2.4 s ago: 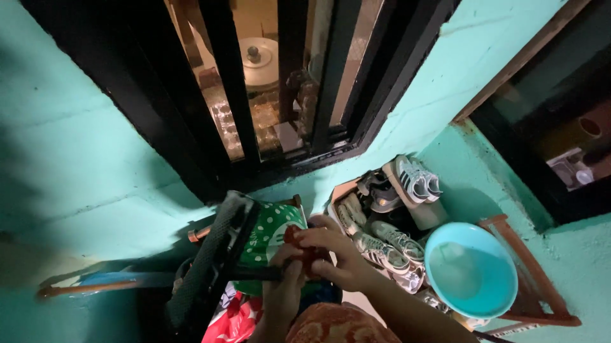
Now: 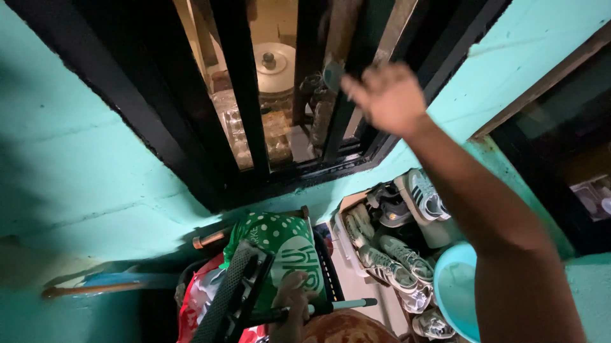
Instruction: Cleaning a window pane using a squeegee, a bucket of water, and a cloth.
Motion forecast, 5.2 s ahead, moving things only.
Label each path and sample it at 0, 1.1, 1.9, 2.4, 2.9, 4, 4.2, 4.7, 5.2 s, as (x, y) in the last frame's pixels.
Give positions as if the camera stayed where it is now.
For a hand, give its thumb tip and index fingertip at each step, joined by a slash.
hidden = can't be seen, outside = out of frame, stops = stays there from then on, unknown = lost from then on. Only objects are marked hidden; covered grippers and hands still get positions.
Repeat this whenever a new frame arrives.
long-handled squeegee: (267, 315) (267, 323) (278, 322) (276, 324) (280, 304) (284, 294) (279, 294) (278, 294) (318, 287)
red cloth: hidden (338, 135) (333, 110) (343, 107) (354, 104) (380, 86) (377, 88) (369, 136) (381, 273)
black-framed sliding window pane: (291, 86) (266, 103) (248, 107) (263, 108) (269, 102) (331, 97) (329, 97) (296, 139) (296, 139)
left hand: (299, 292)/(302, 276) (301, 301)/(305, 284) (308, 299)/(310, 283) (314, 296)/(301, 288) (310, 285)/(314, 269) (314, 285)/(318, 271) (309, 284)/(313, 269) (307, 286)/(314, 274) (350, 289)/(356, 281)
right hand: (366, 100)/(348, 77) (341, 128)/(334, 96) (331, 113)/(323, 72) (358, 110)/(338, 77) (349, 103)/(361, 96) (385, 77)/(392, 59) (387, 78)/(384, 56) (370, 126)/(372, 121) (387, 258)/(391, 256)

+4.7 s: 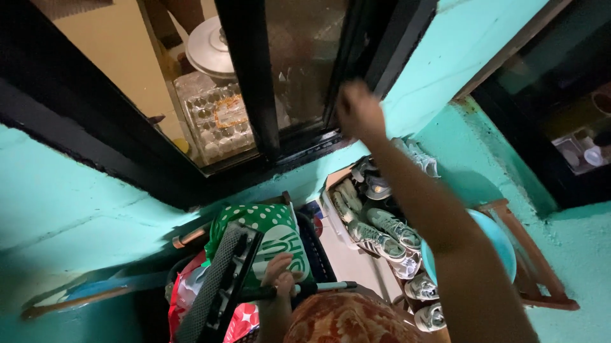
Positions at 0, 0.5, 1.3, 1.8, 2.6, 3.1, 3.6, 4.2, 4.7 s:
long-handled squeegee: (260, 293) (301, 280) (393, 278) (470, 284) (486, 287) (470, 283) (479, 282) (494, 277) (461, 218)
red cloth: (341, 116) (365, 257) (431, 277) (436, 298) (398, 307) (379, 307) (388, 296) (399, 294) (355, 274)
left hand: (289, 280)/(296, 268) (334, 278)/(340, 268) (438, 302)/(437, 280) (451, 313)/(441, 294) (407, 319)/(399, 301) (389, 318)/(379, 300) (398, 308)/(391, 291) (415, 305)/(407, 290) (367, 286)/(365, 272)
right hand: (341, 104)/(343, 98) (370, 242)/(375, 238) (440, 332)/(437, 331) outside/(492, 334) (488, 325)/(482, 339) (473, 326)/(463, 335) (490, 339)/outside (505, 337)/outside (464, 272)/(458, 274)

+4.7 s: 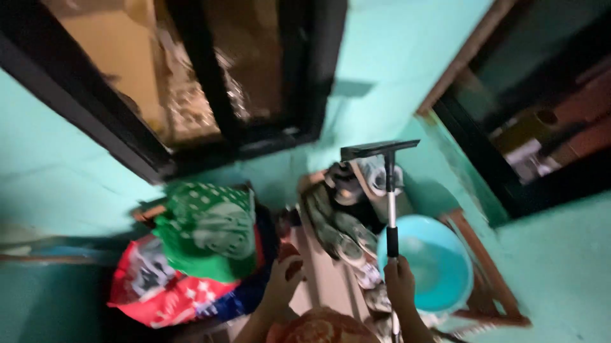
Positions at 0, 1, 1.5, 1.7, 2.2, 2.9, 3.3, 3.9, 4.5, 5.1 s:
long-handled squeegee: (391, 208) (309, 90) (294, 22) (319, 71) (314, 57) outside (326, 21) (286, 13) (312, 25) outside
red cloth: (289, 260) (212, 236) (240, 226) (239, 221) (245, 213) (241, 214) (236, 220) (239, 219) stops
left hand: (300, 271)/(301, 259) (225, 242)/(225, 234) (251, 228)/(251, 224) (251, 223)/(251, 219) (253, 217)/(252, 214) (253, 216)/(251, 212) (250, 222)/(246, 217) (252, 221)/(248, 217) stops
right hand: (391, 259)/(388, 262) (340, 112)/(345, 102) (348, 30)/(347, 19) (361, 72)/(362, 63) (365, 60)/(366, 65) (342, 11)/(341, 3) (370, 37)/(371, 28) outside (372, 18)/(366, 9) outside

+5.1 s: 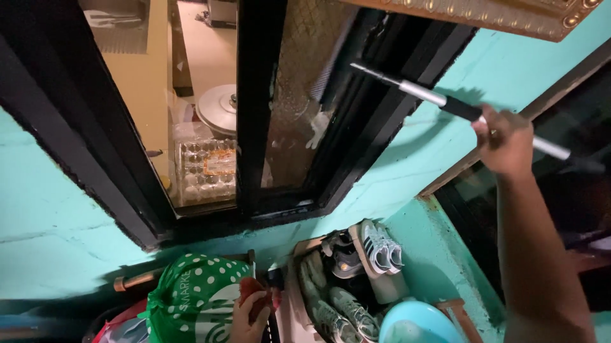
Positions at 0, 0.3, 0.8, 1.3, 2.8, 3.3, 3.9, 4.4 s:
long-handled squeegee: (420, 92) (385, 118) (405, 113) (399, 114) (328, 184) (339, 153) (327, 200) (324, 199)
red cloth: (254, 294) (264, 290) (261, 292) (260, 295) (258, 312) (257, 314) (252, 317) (246, 317)
left hand: (269, 302)/(266, 293) (275, 300)/(273, 293) (273, 300)/(270, 294) (273, 304)/(271, 297) (271, 324)/(271, 312) (271, 326)/(270, 314) (265, 330)/(265, 317) (258, 331)/(258, 316)
right hand: (475, 119)/(475, 114) (446, 135)/(442, 124) (461, 134)/(457, 129) (451, 133)/(448, 126) (376, 193)/(372, 183) (397, 166)/(393, 155) (368, 210)/(367, 198) (365, 211)/(362, 199)

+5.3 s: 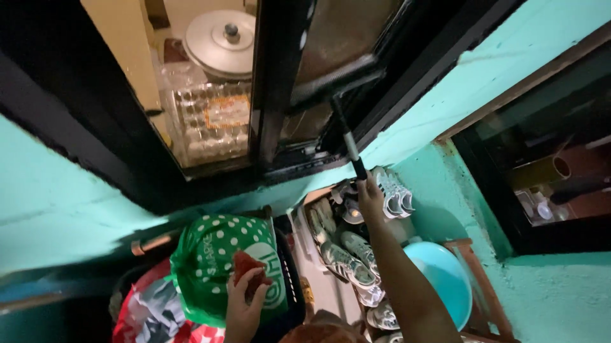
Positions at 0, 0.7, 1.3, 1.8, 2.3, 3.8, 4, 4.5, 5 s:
long-handled squeegee: (349, 141) (339, 140) (380, 134) (428, 55) (436, 55) (418, 77) (413, 57) (357, 173) (374, 175)
red cloth: (248, 272) (241, 269) (246, 272) (264, 272) (269, 272) (270, 281) (283, 280) (297, 276) (304, 278)
left hand: (264, 285)/(261, 271) (257, 279)/(252, 267) (262, 281)/(257, 270) (279, 284)/(275, 271) (286, 288)/(282, 274) (288, 294)/(284, 280) (299, 293)/(294, 279) (312, 288)/(309, 273) (320, 290)/(318, 277)
right hand: (363, 180)/(364, 172) (340, 181)/(339, 190) (405, 165)/(410, 153) (464, 107)/(463, 89) (467, 123)/(463, 103) (456, 116)/(455, 113) (440, 117)/(444, 104) (387, 210)/(390, 200) (410, 183)/(416, 166)

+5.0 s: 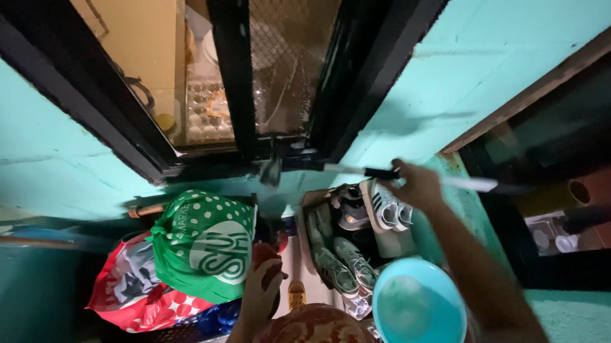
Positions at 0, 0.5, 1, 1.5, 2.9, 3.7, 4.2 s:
long-handled squeegee: (346, 170) (348, 106) (338, 98) (337, 94) (385, 110) (354, 252) (394, 304)
red cloth: (265, 260) (248, 259) (235, 252) (233, 251) (242, 250) (283, 220) (443, 230)
left hand: (278, 274)/(280, 263) (261, 271)/(261, 260) (247, 267)/(247, 253) (244, 264)/(246, 253) (252, 265)/(252, 251) (274, 213)/(279, 202) (435, 227)/(443, 221)
right hand: (379, 180)/(391, 165) (382, 120)/(400, 120) (372, 112)/(392, 100) (370, 101)/(389, 94) (414, 125)/(439, 139) (389, 280)/(392, 291) (421, 327)/(410, 316)

